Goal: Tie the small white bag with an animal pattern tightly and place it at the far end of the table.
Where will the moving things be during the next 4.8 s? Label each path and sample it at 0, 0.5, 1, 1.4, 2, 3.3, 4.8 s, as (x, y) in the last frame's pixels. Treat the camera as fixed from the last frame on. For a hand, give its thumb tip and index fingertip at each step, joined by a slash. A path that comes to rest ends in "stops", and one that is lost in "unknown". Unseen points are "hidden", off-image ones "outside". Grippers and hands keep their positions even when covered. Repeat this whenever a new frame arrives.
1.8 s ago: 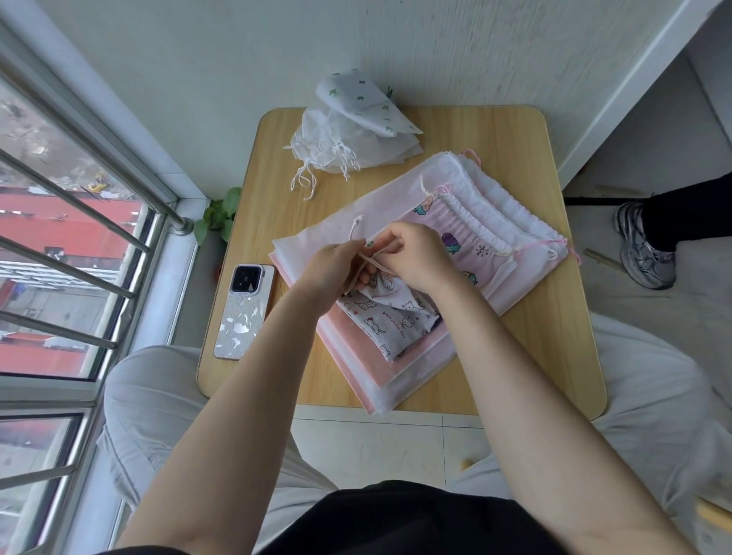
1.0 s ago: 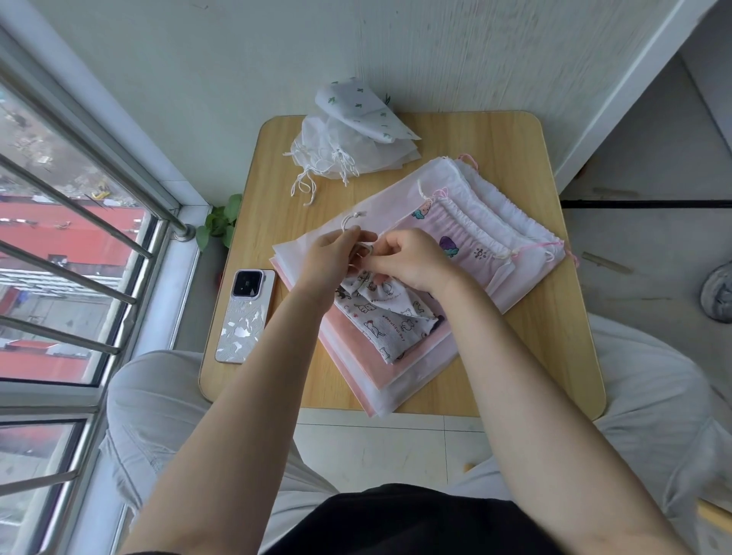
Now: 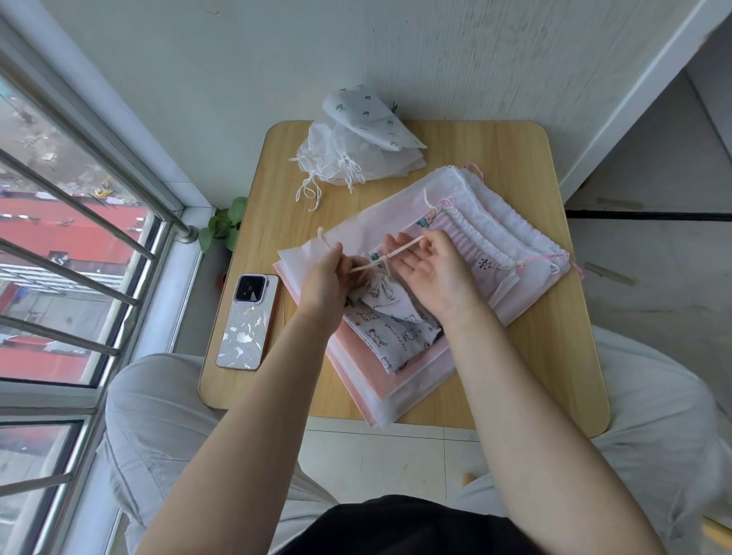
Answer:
left hand: (340, 247)/(340, 274) (313, 234)/(312, 258) (313, 223)/(316, 230) (357, 288)/(358, 275) (369, 265)/(377, 280) (375, 264)/(381, 282) (380, 263)/(361, 260)
right hand: (417, 232)/(424, 245) (414, 225)/(422, 248) (359, 282)/(380, 280) (346, 279)/(389, 284) (370, 279)/(384, 278) (387, 264)/(380, 256) (381, 273)/(380, 268)

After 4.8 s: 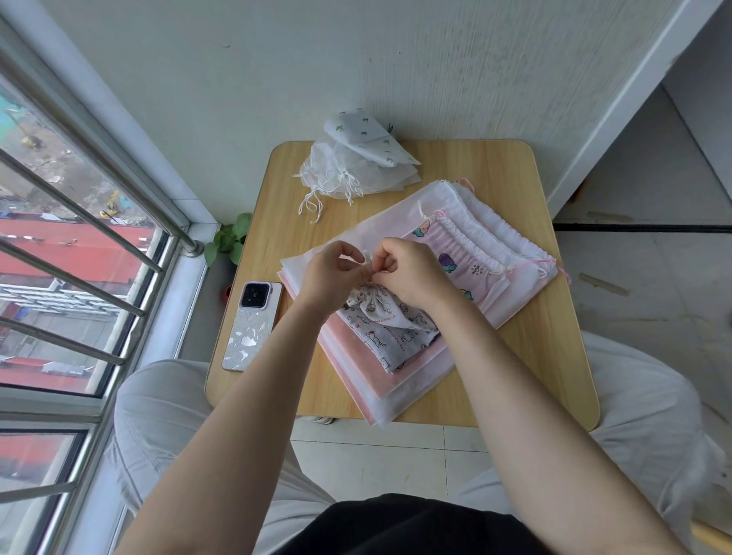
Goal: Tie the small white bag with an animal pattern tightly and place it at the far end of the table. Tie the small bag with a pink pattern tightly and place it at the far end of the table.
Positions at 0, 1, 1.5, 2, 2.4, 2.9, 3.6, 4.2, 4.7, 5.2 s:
white animal-print drawstring bag: (388, 324) (388, 326) (386, 326) (387, 326) (387, 327) (384, 323) (386, 318) (363, 232) (372, 157) (373, 164)
pink strawberry-print drawstring bag: (455, 269) (455, 269) (455, 269) (455, 269) (455, 269) (455, 269) (455, 269) (455, 269) (455, 269) (413, 256)
left hand: (377, 268)/(359, 265) (366, 274)/(367, 266) (387, 274)/(379, 266) (377, 269)/(372, 274) (379, 270)/(376, 267) (366, 263)/(346, 283) (368, 274)/(351, 273) (322, 226)/(320, 228) (342, 165)/(338, 153) (357, 249)/(367, 252)
right hand: (378, 278)/(377, 272) (380, 265)/(376, 268) (380, 264)/(385, 272) (384, 275)/(382, 270) (379, 267)/(382, 275) (384, 273)/(389, 272) (384, 265)/(380, 273) (375, 201)/(372, 199) (400, 116)/(391, 107) (443, 222)/(444, 221)

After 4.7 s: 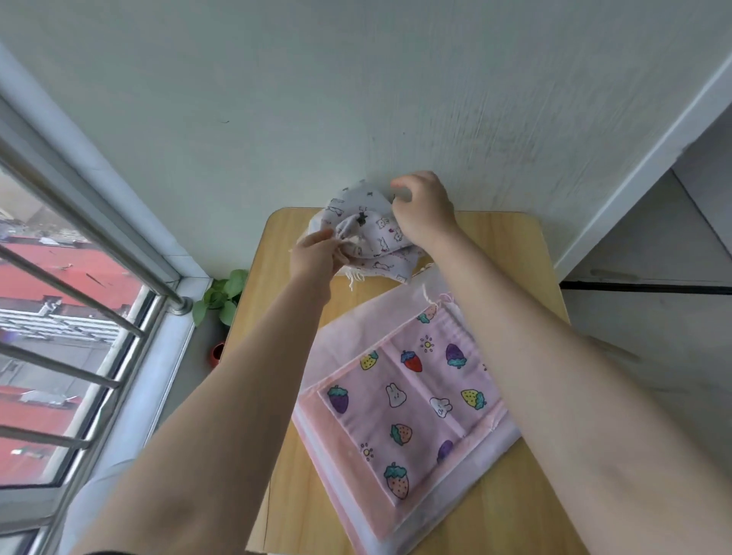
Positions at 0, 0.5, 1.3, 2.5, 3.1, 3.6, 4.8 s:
pink strawberry-print drawstring bag: (412, 389) (405, 385) (394, 399) (377, 399) (377, 406) (378, 411) (381, 417)
left hand: (339, 248)/(335, 234) (354, 339)/(364, 340) (372, 317)/(376, 333) (343, 354)/(341, 376) (328, 350)/(311, 378) (297, 350)/(302, 365) (369, 371)/(381, 358)
right hand: (402, 201)/(392, 189) (449, 310)/(449, 307) (385, 361)/(387, 357) (435, 341)/(434, 348) (437, 338)/(438, 356) (466, 337)/(455, 348) (381, 362)/(379, 359)

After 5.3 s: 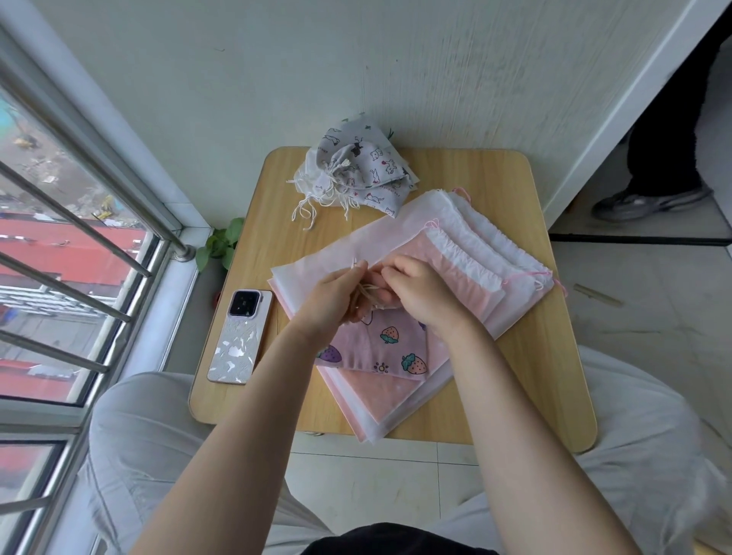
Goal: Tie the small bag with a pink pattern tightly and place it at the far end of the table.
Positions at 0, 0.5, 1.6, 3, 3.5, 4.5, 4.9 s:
left hand: (368, 261)/(386, 287) (342, 253)/(361, 266) (326, 259)/(331, 279) (361, 299)/(360, 315) (370, 277)/(385, 284) (366, 270)/(368, 289) (371, 268)/(374, 291)
right hand: (388, 271)/(372, 276) (386, 291)/(384, 293) (385, 277)/(383, 285) (395, 290)/(393, 285) (381, 292)/(386, 287) (384, 277)/(370, 270) (382, 277)/(378, 276)

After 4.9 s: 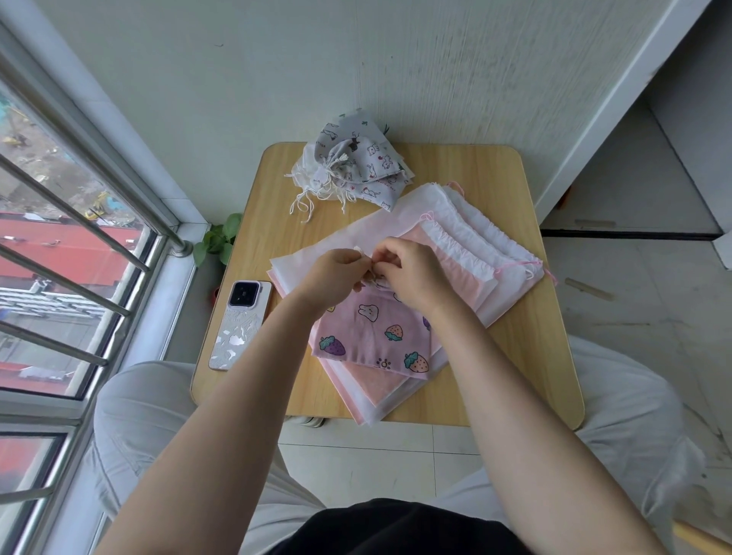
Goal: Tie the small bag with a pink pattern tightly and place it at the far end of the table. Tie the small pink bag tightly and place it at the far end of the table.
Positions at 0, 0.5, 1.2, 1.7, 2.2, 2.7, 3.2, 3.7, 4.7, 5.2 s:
pink strawberry-print drawstring bag: (373, 326) (372, 325) (373, 326) (381, 330) (385, 331) (386, 332) (382, 330) (379, 328) (377, 330) (349, 141)
left hand: (368, 258)/(370, 280) (370, 262)/(360, 259) (371, 267)/(370, 273) (371, 277)/(370, 269) (365, 271)/(357, 257) (377, 269)/(373, 268) (371, 260)/(372, 275) (356, 269)/(354, 282) (349, 295)/(340, 296) (321, 121)/(322, 130)
right hand: (379, 266)/(375, 265) (368, 277)/(379, 265) (377, 263)/(377, 260) (383, 275)/(385, 288) (382, 267)/(381, 275) (379, 270)/(377, 276) (381, 264)/(377, 269) (405, 251)/(404, 258) (402, 291)/(409, 284) (375, 95)/(364, 84)

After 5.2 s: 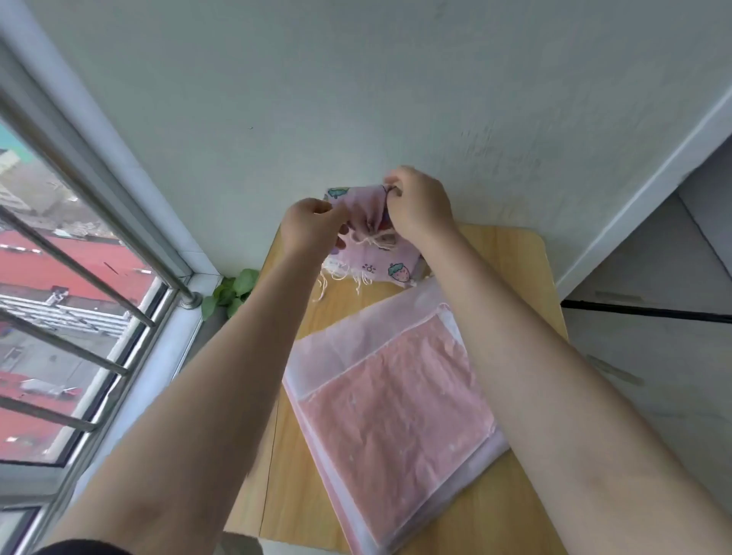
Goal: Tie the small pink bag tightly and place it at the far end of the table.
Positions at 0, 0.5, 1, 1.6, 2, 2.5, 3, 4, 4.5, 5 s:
pink strawberry-print drawstring bag: (368, 235) (361, 249) (367, 253) stops
plain pink drawstring bag: (395, 418) (395, 418) (431, 433) (409, 512) (401, 514) (398, 532) (388, 547) (404, 552) outside outside
left hand: (341, 216)/(342, 224) (342, 242)/(341, 232) (389, 348)/(390, 333) (370, 342)/(369, 361) (324, 337)/(344, 345) (313, 338)/(329, 351) (295, 337)/(291, 357) (304, 341)/(298, 362) (389, 355)/(389, 364) (386, 335)/(394, 359)
right hand: (398, 193)/(388, 180) (380, 254)/(381, 246) (470, 342)/(477, 327) (381, 350)/(376, 351) (458, 335)/(457, 358) (431, 347)/(434, 355) (463, 356)/(464, 358) (470, 349)/(473, 364) (381, 323)/(376, 338) (394, 330)/(389, 348)

